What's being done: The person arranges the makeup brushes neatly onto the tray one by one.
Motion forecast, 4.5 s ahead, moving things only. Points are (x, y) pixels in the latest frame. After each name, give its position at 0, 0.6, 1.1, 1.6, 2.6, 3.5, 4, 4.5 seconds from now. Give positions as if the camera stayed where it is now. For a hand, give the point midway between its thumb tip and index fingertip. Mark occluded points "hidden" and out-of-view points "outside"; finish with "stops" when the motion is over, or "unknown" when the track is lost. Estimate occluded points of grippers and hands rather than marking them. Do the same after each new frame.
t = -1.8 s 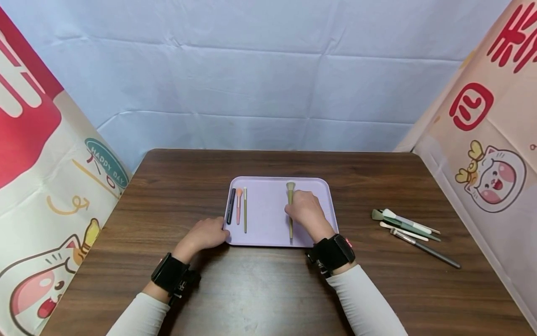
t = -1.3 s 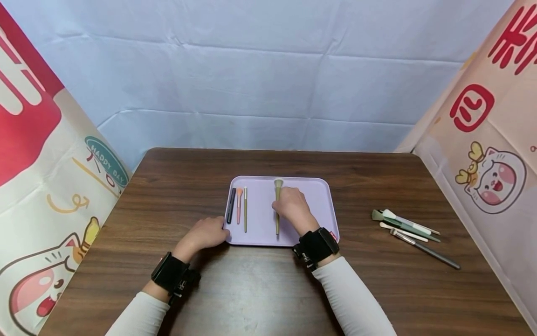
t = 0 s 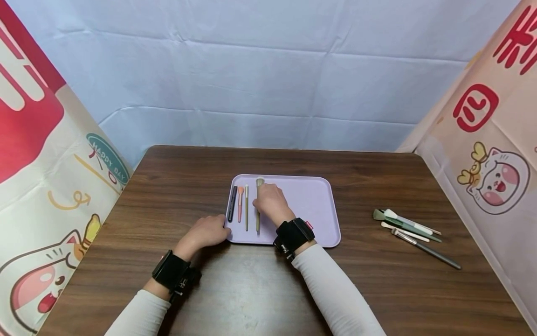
right hand: (265, 203) (265, 203) (265, 203) (265, 204) (270, 200) (286, 195) (303, 197) (319, 200)

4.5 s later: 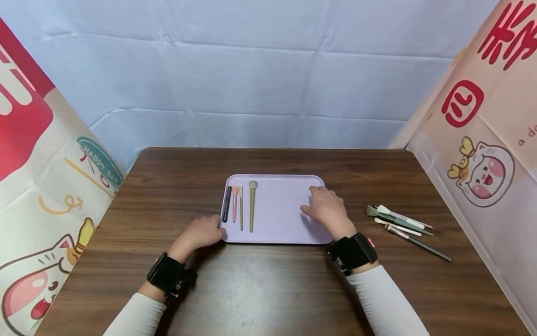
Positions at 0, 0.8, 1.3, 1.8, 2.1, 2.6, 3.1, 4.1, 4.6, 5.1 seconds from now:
dark gray makeup brush with silver ferrule: (418, 243) (418, 243) (418, 243) (418, 243) (418, 243) (418, 243) (416, 243) (413, 244) (405, 241) (393, 236)
right hand: (313, 198) (341, 208) (363, 216) (389, 223) (400, 228) (409, 236) unknown

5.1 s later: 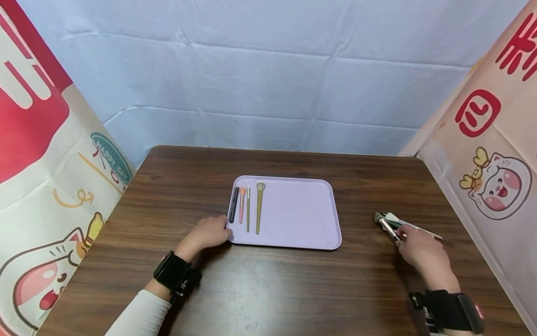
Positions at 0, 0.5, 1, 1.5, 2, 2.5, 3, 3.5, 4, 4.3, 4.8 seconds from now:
dark gray makeup brush with silver ferrule: (402, 245) (389, 239) (378, 234) (363, 228) (348, 223) (338, 220) (326, 217) (313, 213) (300, 210) (293, 209) (280, 207)
right hand: (406, 239) (396, 233) (385, 230) (369, 226) (355, 221) (344, 218) (332, 215) (319, 211) (306, 208) (299, 207) (287, 205)

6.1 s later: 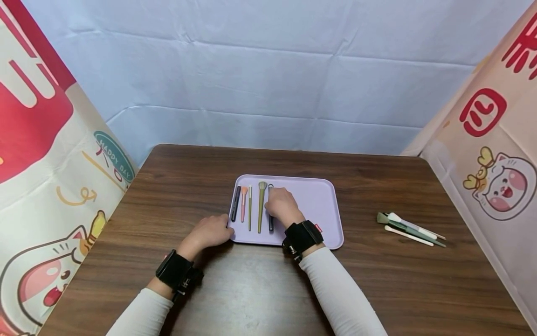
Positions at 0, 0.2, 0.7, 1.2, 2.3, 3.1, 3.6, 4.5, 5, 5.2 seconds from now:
right hand: (277, 206) (277, 206) (277, 207) (278, 206) (278, 207) (282, 203) (293, 201) (323, 199) (341, 203) (349, 205)

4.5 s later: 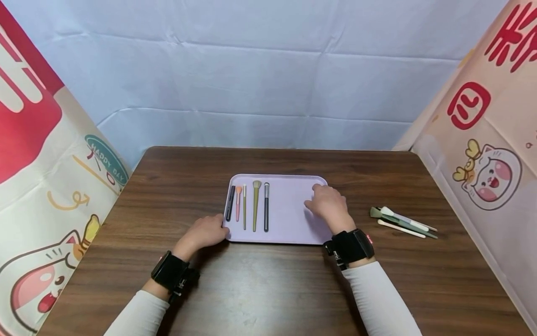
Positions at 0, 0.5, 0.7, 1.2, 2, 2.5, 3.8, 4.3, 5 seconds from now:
small cream makeup brush: (401, 229) (401, 229) (401, 229) (401, 229) (401, 229) (401, 229) (399, 233) (392, 230) (381, 227)
right hand: (317, 196) (334, 199) (342, 201) (365, 212) (394, 224) (401, 231) (409, 233) (402, 231) (391, 230)

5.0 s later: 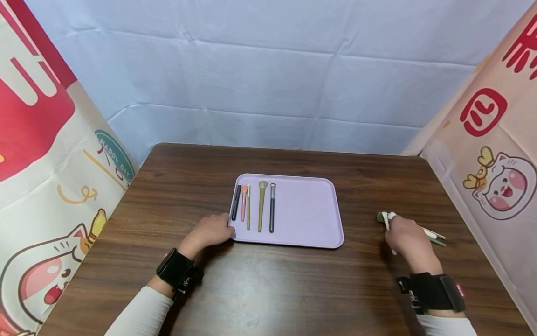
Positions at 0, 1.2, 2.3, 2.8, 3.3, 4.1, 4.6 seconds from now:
small cream makeup brush: (389, 232) (368, 220) (345, 213) (334, 210) (321, 207) (306, 206) (298, 205)
right hand: (398, 235) (375, 227) (352, 216) (341, 214) (329, 210) (315, 208) (307, 207)

